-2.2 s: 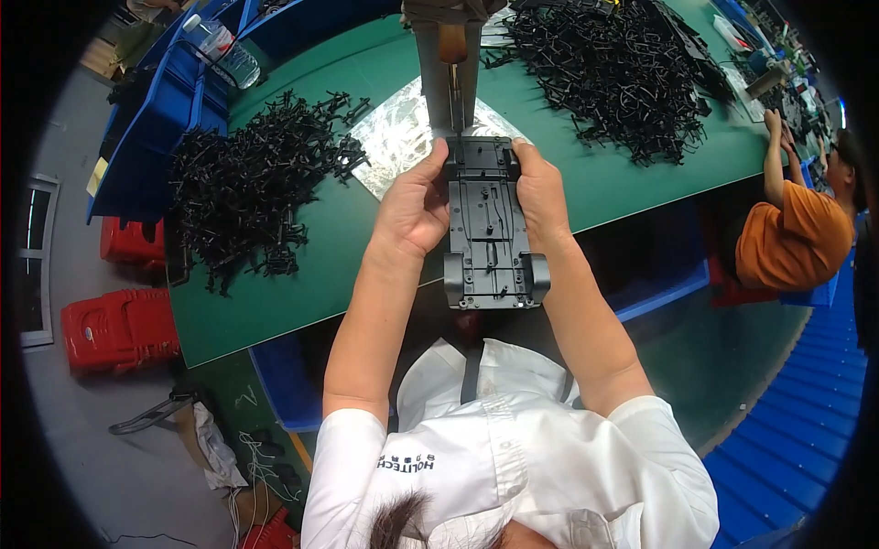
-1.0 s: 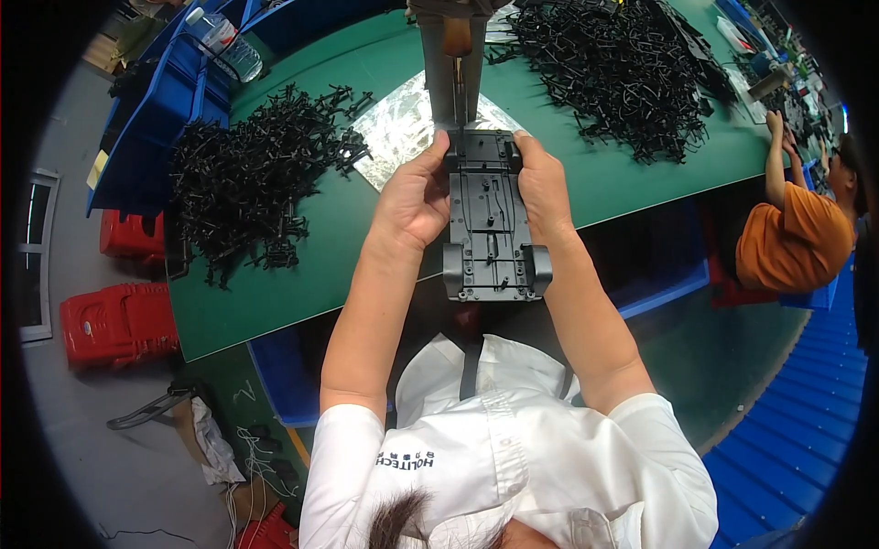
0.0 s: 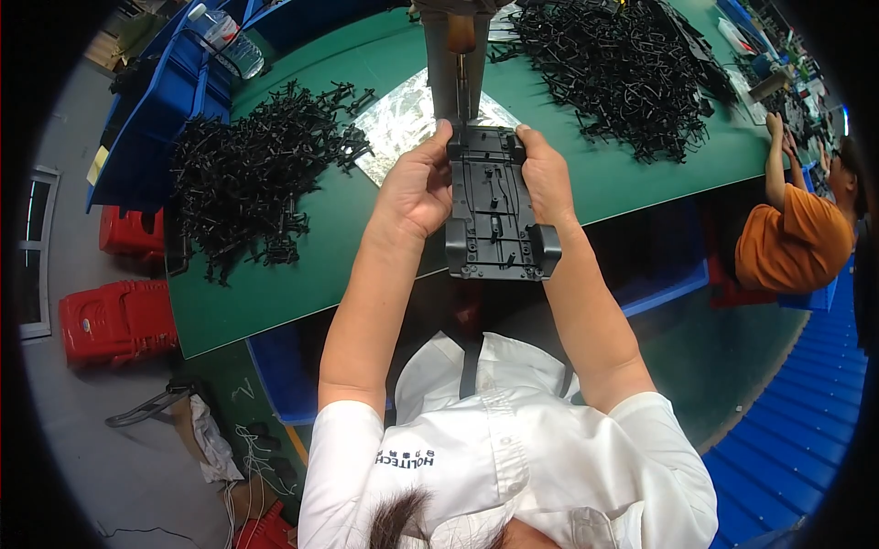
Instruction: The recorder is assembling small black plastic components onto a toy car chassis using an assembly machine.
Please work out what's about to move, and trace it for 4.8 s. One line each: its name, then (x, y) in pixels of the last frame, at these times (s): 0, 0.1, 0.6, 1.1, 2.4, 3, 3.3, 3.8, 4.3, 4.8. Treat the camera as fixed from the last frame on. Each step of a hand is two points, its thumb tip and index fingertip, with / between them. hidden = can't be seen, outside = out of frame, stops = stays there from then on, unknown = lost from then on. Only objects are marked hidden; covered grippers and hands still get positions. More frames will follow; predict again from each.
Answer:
black toy car chassis: (493, 199) (493, 197) (491, 191) (488, 187) (474, 225) (470, 221) (466, 220) (469, 216) stops
left hand: (445, 123)/(460, 134) (445, 121)/(459, 132) (447, 117)/(460, 132) (446, 114)/(463, 132) (421, 149)/(436, 152) (412, 145)/(427, 151) (409, 144)/(425, 150) (412, 141)/(424, 148) stops
right hand: (523, 123)/(499, 134) (523, 121)/(498, 133) (521, 124)/(498, 134) (521, 124)/(500, 133) (503, 141)/(482, 149) (496, 134)/(473, 143) (492, 131)/(470, 140) stops

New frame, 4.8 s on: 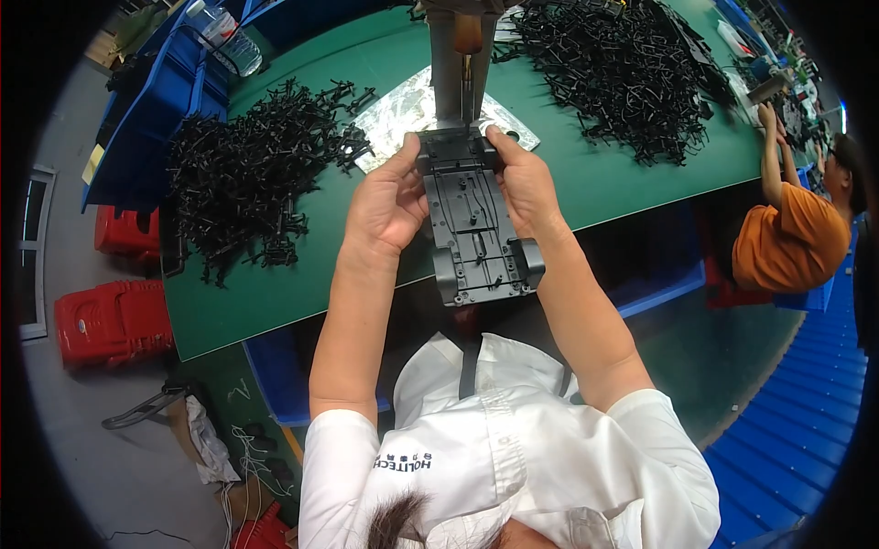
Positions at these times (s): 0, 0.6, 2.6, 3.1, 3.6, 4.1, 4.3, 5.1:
black toy car chassis: (471, 214) (471, 204) (480, 175) (459, 264) (442, 285) (439, 295) (439, 298) (443, 305)
left hand: (412, 136)/(425, 143) (410, 127)/(430, 136) (426, 107)/(437, 121) (409, 186)/(427, 184) (388, 229)/(406, 208) (381, 238)/(399, 216) (378, 238)/(399, 216) (379, 247)/(401, 226)
right hand: (494, 126)/(475, 136) (489, 125)/(470, 132) (498, 132)/(476, 141) (499, 172)/(471, 181) (475, 201)/(446, 209) (470, 205)/(439, 214) (468, 203)/(439, 215) (467, 210)/(440, 223)

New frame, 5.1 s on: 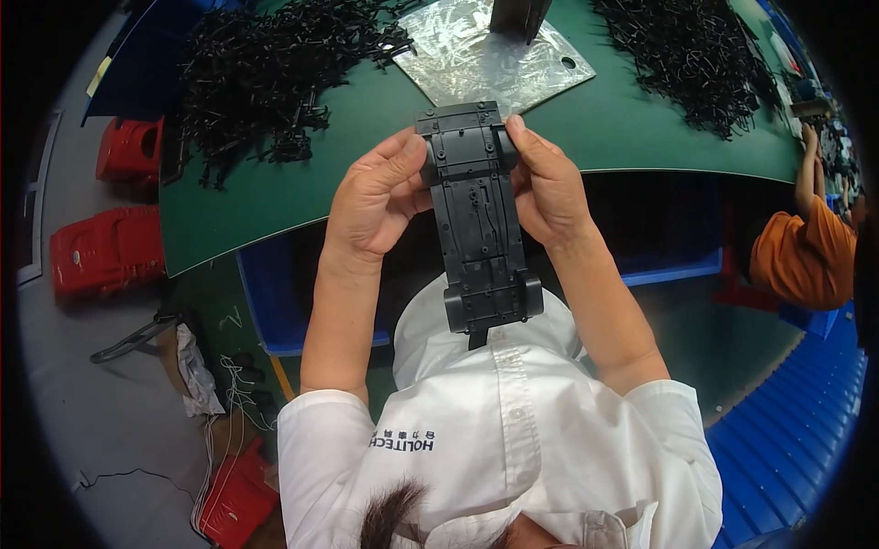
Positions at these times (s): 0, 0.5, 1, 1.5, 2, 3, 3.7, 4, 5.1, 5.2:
black toy car chassis: (477, 218) (479, 216) (480, 217) (470, 208) (510, 134) (568, 210) (555, 190) (554, 194) (637, 246) (635, 248)
left hand: (413, 140)/(439, 126) (415, 144)/(439, 126) (416, 146)/(438, 127) (403, 141)/(424, 121) (427, 148)/(426, 124) (511, 218)/(531, 221) (513, 228)/(529, 212) (516, 228)/(528, 213) (585, 303)/(589, 261) (588, 303)/(591, 266)
right hand: (519, 118)/(486, 127) (522, 117)/(485, 129) (523, 117)/(490, 129) (531, 108)/(482, 125) (641, 197)/(565, 168) (595, 209)/(572, 215) (589, 216)/(570, 210) (581, 236)/(564, 204) (627, 235)/(592, 200) (636, 233)/(596, 205)

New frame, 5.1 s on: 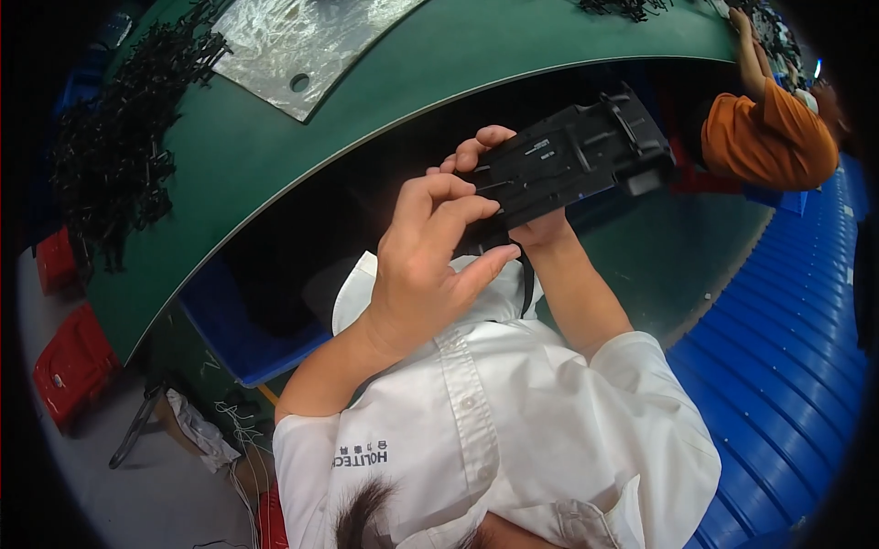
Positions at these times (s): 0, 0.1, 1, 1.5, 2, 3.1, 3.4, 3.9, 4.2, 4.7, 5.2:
black toy car chassis: (549, 167) (548, 170) (555, 190) (553, 191) (549, 184) (541, 182) (538, 182) (534, 181) (532, 171) (533, 136) (448, 92)
left hand: (503, 255)/(488, 205) (508, 252)/(494, 210) (488, 244)/(489, 231) (485, 240)/(494, 230) (478, 236)/(492, 225) (474, 229)/(486, 216) (477, 236)/(484, 217) (474, 231)/(485, 219) (474, 233)/(487, 204) (496, 226)/(483, 174) (429, 164)/(425, 126)
right hand: (534, 157)/(476, 128) (546, 150)/(481, 132) (513, 159)/(492, 167) (512, 160)/(496, 171) (511, 155)/(494, 165) (511, 155)/(491, 158) (510, 153)/(489, 159) (507, 150)/(486, 159) (506, 136)/(483, 149) (513, 114)/(487, 119) (493, 106)/(466, 91)

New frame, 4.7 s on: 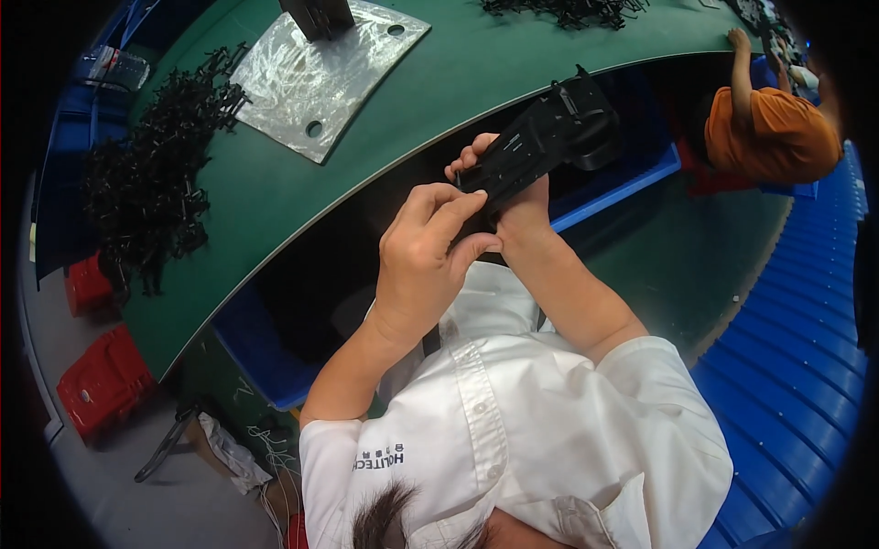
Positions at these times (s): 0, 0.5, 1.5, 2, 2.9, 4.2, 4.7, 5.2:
black toy car chassis: (522, 158) (440, 128) (435, 121) (426, 114) (406, 80) (388, 73) (376, 66) (373, 51)
left hand: (496, 244)/(479, 198) (426, 193)/(423, 160) (380, 159)/(391, 135) (373, 139)/(385, 124) (348, 104)/(369, 102) (316, 92)/(359, 79) (312, 80)/(349, 69) (311, 62)/(345, 52)
right hand: (505, 139)/(481, 147) (482, 134)/(458, 124) (479, 143)/(469, 126) (478, 127)/(455, 122) (453, 108)/(433, 99) (410, 108)/(427, 85) (394, 90)/(396, 78) (386, 71)/(389, 66)

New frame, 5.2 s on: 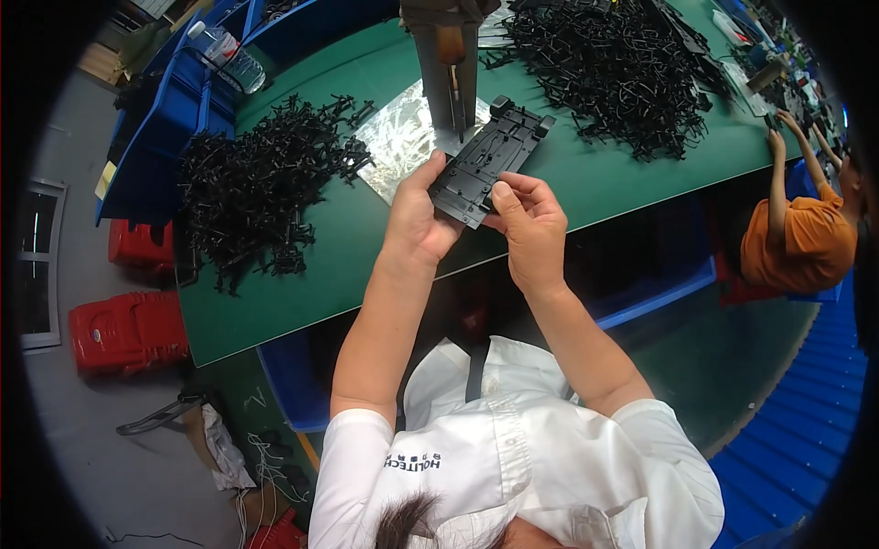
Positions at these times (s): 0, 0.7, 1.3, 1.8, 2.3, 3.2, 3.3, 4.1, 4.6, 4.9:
black toy car chassis: (490, 161) (489, 150) (490, 148) (489, 147) (490, 146) (489, 143) (489, 143) (485, 144) (486, 156) (484, 159)
left hand: (438, 152)/(465, 151) (434, 139)/(461, 139) (435, 137)/(458, 136) (434, 136)/(458, 134) (433, 135)/(459, 134) (427, 130)/(460, 132) (427, 131)/(459, 133) (424, 133)/(453, 136) (429, 147)/(453, 146) (428, 145)/(455, 147)
right hand: (501, 185)/(501, 177) (493, 176)/(495, 167) (493, 170)/(494, 161) (492, 169)/(492, 161) unknown

